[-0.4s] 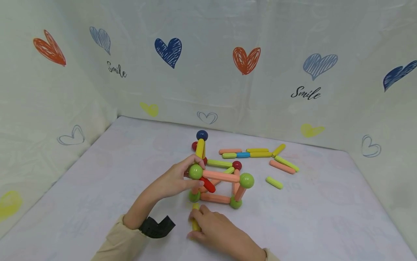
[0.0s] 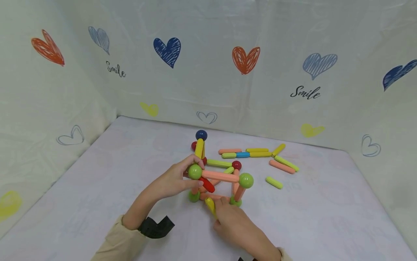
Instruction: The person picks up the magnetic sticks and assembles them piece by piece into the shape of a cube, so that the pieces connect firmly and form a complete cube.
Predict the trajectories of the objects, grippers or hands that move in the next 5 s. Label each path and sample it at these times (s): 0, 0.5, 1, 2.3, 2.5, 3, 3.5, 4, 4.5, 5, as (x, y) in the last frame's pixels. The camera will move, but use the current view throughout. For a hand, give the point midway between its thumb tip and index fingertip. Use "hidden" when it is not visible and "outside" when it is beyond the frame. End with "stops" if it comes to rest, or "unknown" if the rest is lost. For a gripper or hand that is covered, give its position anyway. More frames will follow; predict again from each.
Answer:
long yellow magnetic stick: (212, 207) (220, 199) (223, 203) (219, 194) (218, 193) (223, 196) stops
right hand: (212, 216) (219, 207) (220, 210) (215, 198) (215, 198) (241, 206) (230, 204) stops

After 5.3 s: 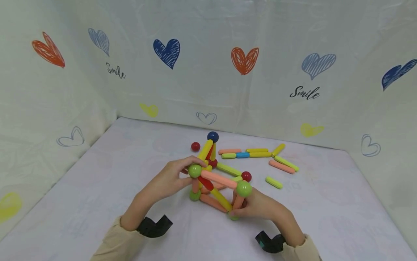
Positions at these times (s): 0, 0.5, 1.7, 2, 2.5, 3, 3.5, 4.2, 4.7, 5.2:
partly built magnetic cube frame: (218, 178) (223, 181) (223, 181) (226, 176) (229, 168) stops
long yellow magnetic stick: (222, 200) (212, 203) (208, 206) hidden hidden hidden hidden hidden hidden hidden
left hand: (199, 175) (199, 164) (220, 208) (218, 196) (208, 173) (206, 171) (205, 171) (208, 170) stops
right hand: (222, 204) (217, 230) (238, 193) (240, 192) (240, 184) (241, 183) (268, 170) (288, 174) (286, 181) (280, 166)

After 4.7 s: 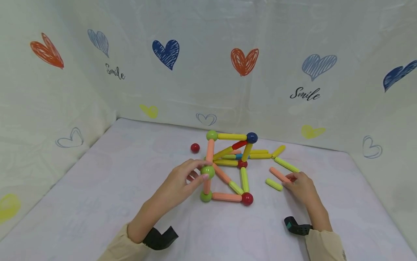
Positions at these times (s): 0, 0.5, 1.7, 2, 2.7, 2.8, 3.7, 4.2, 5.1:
long pink magnetic stick: (281, 176) (278, 163) (233, 175) stops
long yellow magnetic stick: (261, 156) (261, 156) (261, 156) (261, 156) (261, 156) (261, 156) (261, 157) (268, 157) (280, 158)
left hand: (207, 172) (208, 173) (212, 174) (216, 176) stops
right hand: (286, 182) (280, 168) (235, 179) (236, 178) (265, 158) (266, 155) (251, 160) (252, 159) (281, 145)

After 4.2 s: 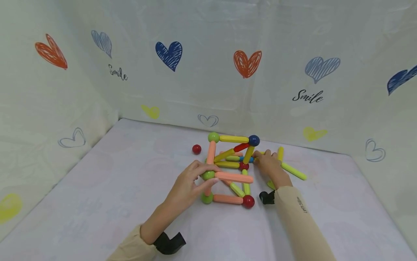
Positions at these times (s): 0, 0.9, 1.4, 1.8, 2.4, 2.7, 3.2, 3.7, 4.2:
long yellow magnetic stick: (270, 159) (282, 160) (274, 172) (261, 184) (253, 190) (253, 190) (253, 191) (251, 192) (250, 194)
left hand: (217, 178) (217, 178) (218, 178) (218, 178) (217, 178) (217, 178) (217, 178) (218, 178) (206, 160)
right hand: (253, 161) (283, 148) (276, 159) (260, 177) (252, 183) (251, 186) (259, 169) (234, 189) (245, 182)

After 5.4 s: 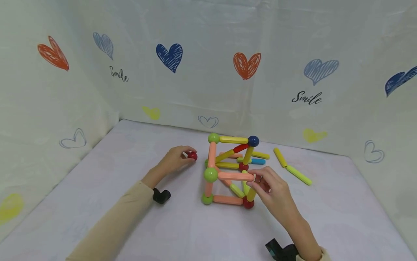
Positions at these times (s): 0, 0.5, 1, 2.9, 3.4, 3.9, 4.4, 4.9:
red magnetic ball: (192, 156) (187, 206) (226, 220) hidden (273, 188) (260, 179) stops
left hand: (192, 158) (189, 206) (229, 225) (219, 179) stops

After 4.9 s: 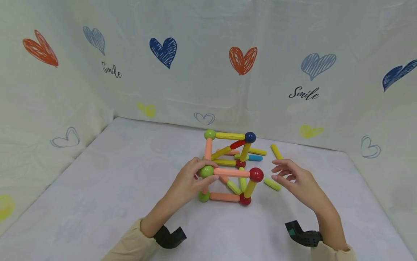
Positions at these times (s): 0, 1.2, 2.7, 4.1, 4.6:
long lime green magnetic stick: hidden (291, 174) (296, 201) hidden (263, 189)
short lime green magnetic stick: (272, 184) (272, 184) (272, 184) (241, 184) (219, 185)
long yellow magnetic stick: (277, 152) (278, 154) (283, 163) stops
right hand: (271, 172) (295, 179) (279, 181) (239, 188) (218, 191)

